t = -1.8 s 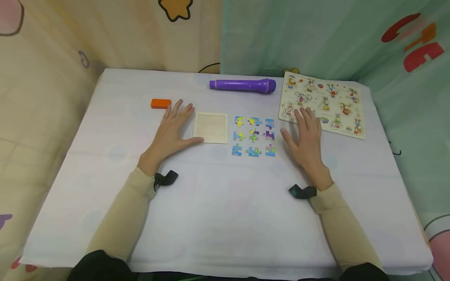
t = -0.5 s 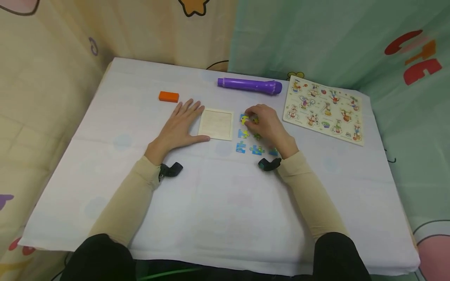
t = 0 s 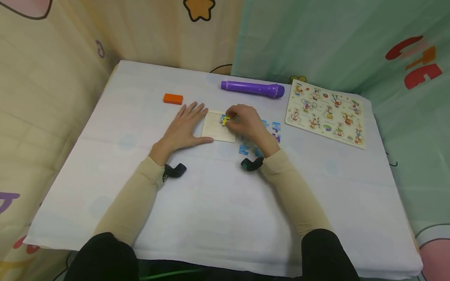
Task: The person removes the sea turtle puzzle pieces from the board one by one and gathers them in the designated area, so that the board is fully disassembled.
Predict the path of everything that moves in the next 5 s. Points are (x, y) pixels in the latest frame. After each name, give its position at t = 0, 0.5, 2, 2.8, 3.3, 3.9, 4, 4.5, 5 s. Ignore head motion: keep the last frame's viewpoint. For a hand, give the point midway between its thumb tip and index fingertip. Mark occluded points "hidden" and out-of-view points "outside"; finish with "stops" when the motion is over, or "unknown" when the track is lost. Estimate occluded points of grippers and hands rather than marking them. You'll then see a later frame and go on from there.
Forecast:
blue and yellow corner puzzle piece: (224, 120) (212, 118) stops
blue edge puzzle piece with yellow tab: (262, 123) (262, 123) (262, 123) (242, 121) (223, 119) stops
right hand: (225, 118) (212, 117) (263, 122) (242, 120) (222, 118) (219, 119) (219, 119) (267, 118) (276, 126)

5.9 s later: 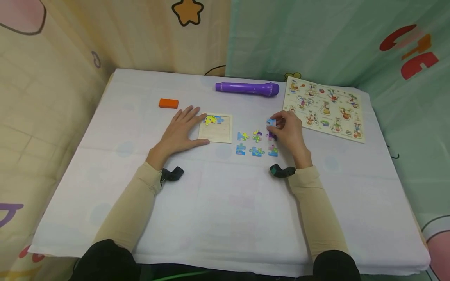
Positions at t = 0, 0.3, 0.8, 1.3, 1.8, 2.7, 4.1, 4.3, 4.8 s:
blue corner puzzle piece with purple spot: (271, 123) (263, 119) (229, 119) (226, 120) stops
green, yellow and purple center puzzle piece: (257, 136) (257, 136) (257, 136) (257, 136) (257, 136) hidden (257, 133) (257, 129) (221, 131)
right hand: (269, 122) (262, 116) (229, 114) (224, 117) (224, 116) (236, 119) (253, 134) (251, 130) (220, 124)

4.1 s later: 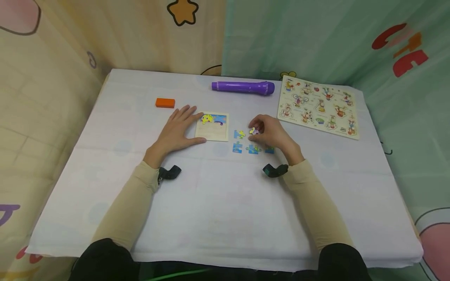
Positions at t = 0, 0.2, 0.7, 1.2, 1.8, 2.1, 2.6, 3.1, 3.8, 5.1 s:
green, yellow and purple center puzzle piece: (254, 132) (253, 128) (217, 130) (212, 128) stops
blue and yellow-green edge puzzle piece: (240, 134) (240, 134) (240, 134) (240, 134) (240, 134) (240, 134) (240, 134) (239, 134) (223, 122) (205, 125)
left hand: (202, 127) (201, 125) (212, 131) (204, 128) (205, 127) (204, 125) (206, 123) (234, 132) (218, 118) (197, 117)
right hand: (249, 132) (247, 129) (216, 123) (232, 127) (240, 135) (251, 129) (267, 132) stops

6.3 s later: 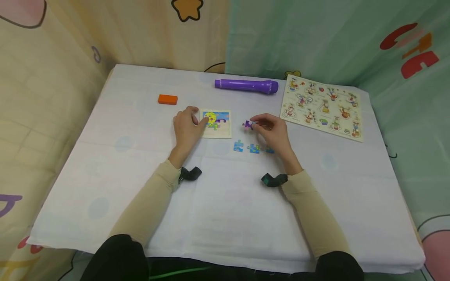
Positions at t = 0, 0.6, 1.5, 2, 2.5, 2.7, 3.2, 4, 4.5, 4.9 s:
purple edge puzzle piece: (248, 125) (224, 124) (223, 123) (223, 123) hidden hidden hidden (223, 123) stops
light blue corner puzzle piece: (238, 146) (238, 146) (238, 146) (238, 146) (238, 146) (239, 146) (239, 146) (207, 131) stops
left hand: (200, 112) (199, 112) (206, 116) (206, 116) (235, 137) (238, 144) (238, 145) (205, 124) (243, 140) (248, 147)
right hand: (251, 122) (226, 119) (226, 121) (229, 130) (263, 142) (266, 147) (268, 147) (266, 145) (264, 141) (264, 140)

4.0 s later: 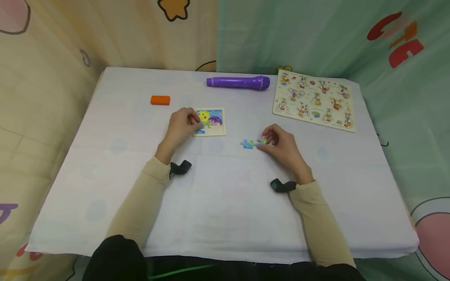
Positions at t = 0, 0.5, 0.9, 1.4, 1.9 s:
blue and green edge puzzle piece: (247, 144) (247, 144) (245, 144) (210, 129) (207, 130)
blue, pink and green corner puzzle piece: (262, 142) (260, 140) (259, 141) (238, 133) (215, 128)
left hand: (198, 123) (237, 136) (241, 143) (205, 126) (203, 124)
right hand: (260, 140) (258, 137) (257, 136) (237, 127) (216, 123)

